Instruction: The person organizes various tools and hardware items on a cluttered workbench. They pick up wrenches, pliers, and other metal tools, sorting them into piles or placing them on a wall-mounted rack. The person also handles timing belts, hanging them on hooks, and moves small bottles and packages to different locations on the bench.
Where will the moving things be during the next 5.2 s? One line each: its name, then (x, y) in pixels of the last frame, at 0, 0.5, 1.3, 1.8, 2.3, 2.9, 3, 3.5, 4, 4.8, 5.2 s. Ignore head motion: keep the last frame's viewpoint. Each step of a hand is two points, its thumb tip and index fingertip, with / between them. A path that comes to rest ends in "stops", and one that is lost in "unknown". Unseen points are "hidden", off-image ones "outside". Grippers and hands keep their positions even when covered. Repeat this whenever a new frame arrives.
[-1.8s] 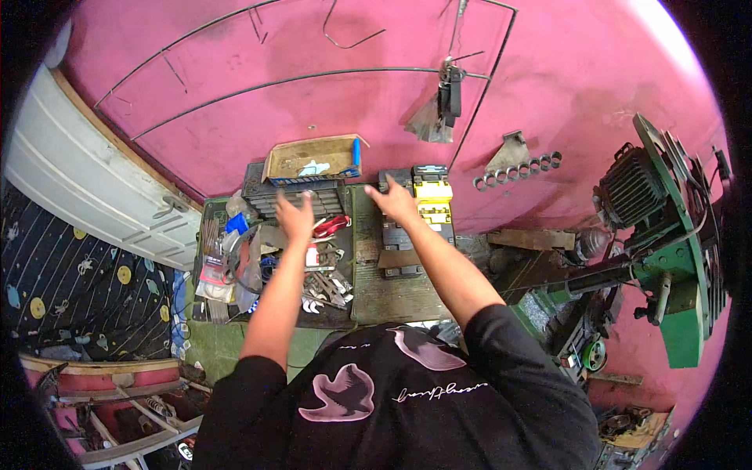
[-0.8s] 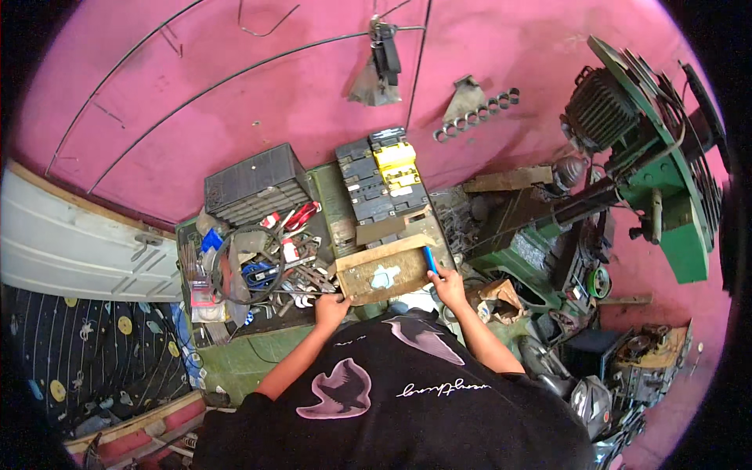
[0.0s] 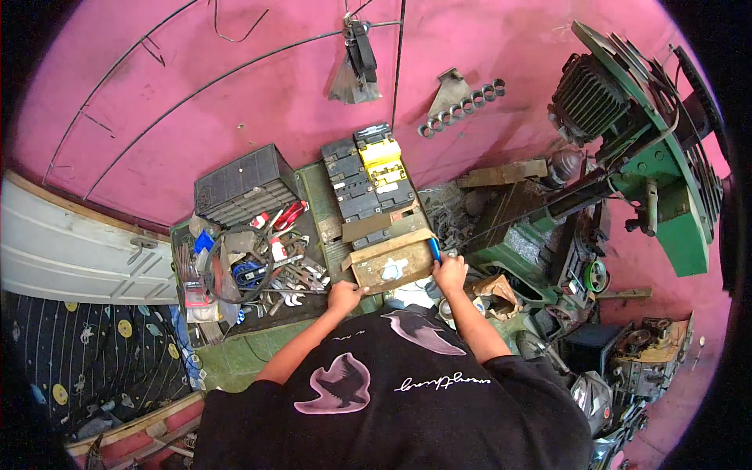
long T-handle socket wrench: hidden hidden hidden hidden hidden (270, 290) (270, 290) (270, 290) (272, 292) (284, 298) (286, 294)
left hand: (368, 289)/(355, 294) (371, 287)/(362, 287) (347, 294)/(344, 278) (275, 297)/(272, 290) (266, 300)/(254, 278) (264, 299)/(248, 275) (269, 302)/(252, 279) (287, 317)/(270, 301) (265, 300)/(263, 295) (272, 277)/(281, 280) (277, 280)/(283, 283)
right hand: (436, 263)/(439, 254) (439, 258)/(447, 241) (430, 250)/(438, 234) (315, 269)/(306, 248) (311, 250)/(306, 231) (308, 284)/(307, 270) (308, 291)/(307, 275) (321, 294)/(319, 285) (313, 295)/(315, 289) (334, 314)/(336, 310) (336, 304)/(342, 299)

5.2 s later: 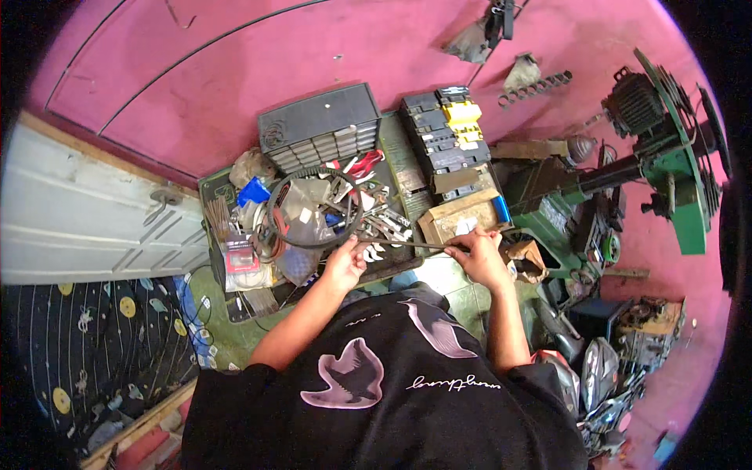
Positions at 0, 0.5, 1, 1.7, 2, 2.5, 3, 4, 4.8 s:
long T-handle socket wrench: (399, 243) (386, 265) (391, 267) (380, 250) (373, 239) (379, 243) (438, 196) (530, 91) (544, 89)
left hand: (353, 233)/(358, 238) (336, 268)/(338, 271) (340, 284)/(349, 288) (327, 244)/(329, 253) (325, 232)/(330, 234) (340, 225)/(342, 228) (415, 178)/(410, 173) (529, 90)/(526, 88) (514, 137)/(510, 130)
right hand: (446, 253)/(449, 249) (428, 261)/(427, 260) (430, 252)/(426, 251) (415, 256)/(407, 252) (409, 252)/(405, 246) (404, 266)/(405, 259) (452, 218)/(449, 210) (540, 98)/(539, 90) (542, 113)/(541, 102)

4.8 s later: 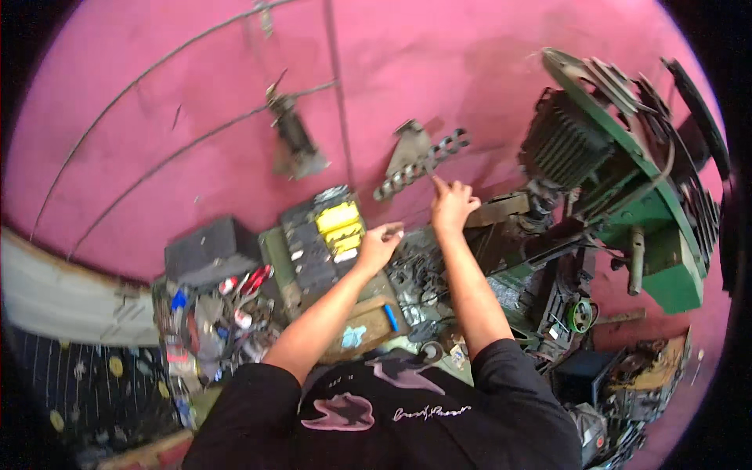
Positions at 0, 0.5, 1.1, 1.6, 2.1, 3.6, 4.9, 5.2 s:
Y-shaped socket wrench: hidden hidden (249, 282) (248, 281) (241, 292) (449, 141) (451, 153) (451, 153)
left hand: (400, 233)/(399, 224) (272, 326)/(265, 318) (250, 298)/(249, 300) (247, 297)/(246, 296) (243, 310)/(235, 297) (440, 149)/(429, 154) (367, 292)/(364, 277) (287, 353)/(277, 342)
right hand: (439, 193)/(437, 179) (294, 311)/(286, 303) (265, 292)/(269, 289) (259, 293)/(257, 286) (267, 297)/(264, 292) (464, 142)/(456, 135) (387, 285)/(382, 270) (322, 330)/(314, 322)

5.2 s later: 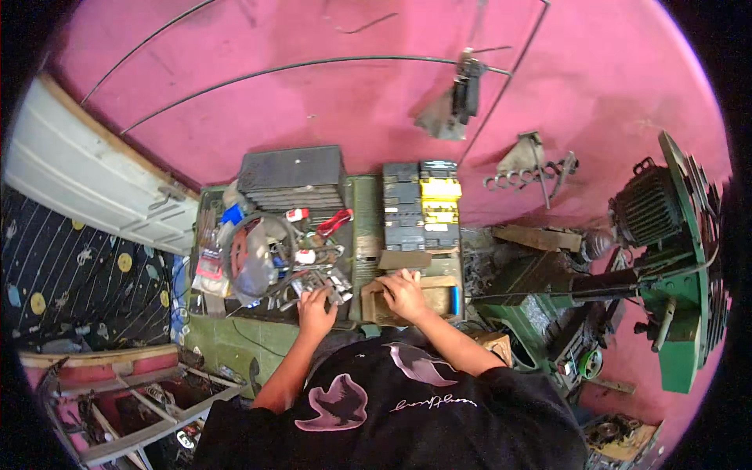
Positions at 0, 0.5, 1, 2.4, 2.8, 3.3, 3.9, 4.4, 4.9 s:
metal tool with blue plastic head: (280, 258) (280, 258) (280, 258) (324, 265) (420, 259) (583, 157) (593, 166) (595, 172) (595, 153)
left hand: (338, 304)/(331, 289) (275, 309)/(264, 299) (252, 299)/(246, 295) (314, 285)/(323, 257) (400, 270)/(410, 241) (591, 164)/(563, 143) (601, 149)/(577, 140) (612, 150)/(585, 142) (513, 209)/(506, 194)
right hand: (384, 291)/(380, 281) (331, 278)/(328, 250) (337, 270)/(337, 263) (389, 269)/(391, 267) (476, 280)/(479, 269) (572, 174)/(572, 162) (575, 166)/(581, 149) (577, 169)/(580, 160) (579, 168)/(583, 158)

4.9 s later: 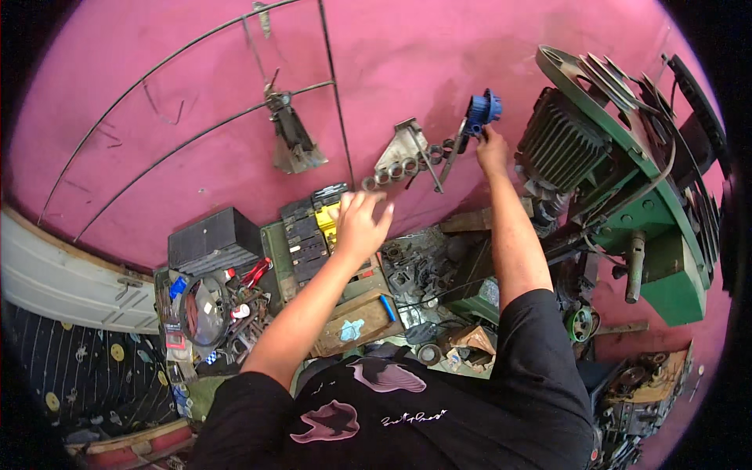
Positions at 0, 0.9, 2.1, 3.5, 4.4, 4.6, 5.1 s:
long dark metal wrench: hidden (253, 322) (263, 344) (439, 147) (439, 154) stops
left hand: (393, 211)/(383, 199) (257, 360)/(243, 353) (241, 349)/(237, 353) (426, 166)/(437, 158) (409, 237)/(414, 211) (340, 303)/(339, 284) (270, 359)/(260, 346)
right hand: (480, 136)/(482, 123) (349, 309)/(339, 296) (291, 341)/(289, 332) (446, 159)/(448, 141) (429, 280)/(429, 271) (391, 289)/(387, 281) (296, 329)/(297, 320)

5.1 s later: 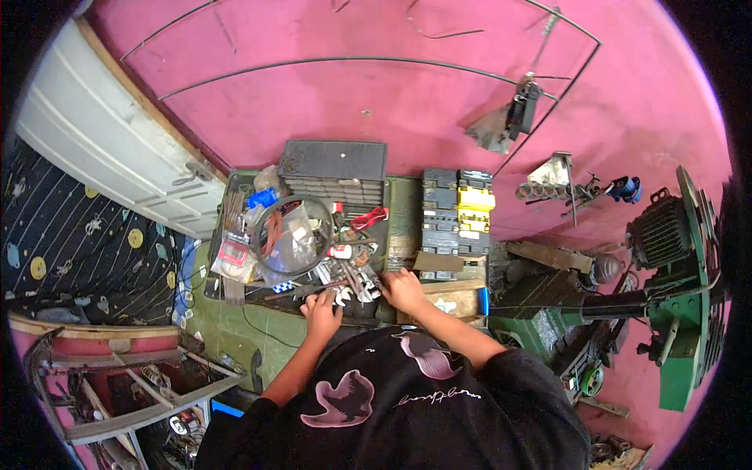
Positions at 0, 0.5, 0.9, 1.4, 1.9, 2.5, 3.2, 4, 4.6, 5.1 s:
clear plastic parts bag: (297, 237) (297, 237) (297, 237) (297, 237) (297, 237) (297, 237) (296, 240) (300, 244) (284, 224) (284, 224)
reddish-brown sanding belt: (271, 231) (271, 231) (271, 231) (271, 231) (271, 231) (271, 231) (271, 231) (279, 225) (309, 245) (312, 247)
left hand: (341, 309)/(335, 293) (364, 308)/(364, 289) (353, 314)/(353, 295) (324, 299)/(321, 279) (304, 285)/(304, 279) (308, 308)/(303, 292) (281, 268)/(287, 278) (288, 238)/(277, 235) (310, 258)/(311, 242) (297, 253)/(296, 239)
right hand: (385, 288)/(388, 280) (378, 281)/(385, 283) (385, 285)/(395, 274) (366, 305)/(371, 279) (364, 297)/(367, 274) (376, 290)/(380, 277) (335, 256)/(344, 253) (320, 261)/(326, 249) (333, 248)/(331, 232) (335, 257)/(342, 248)

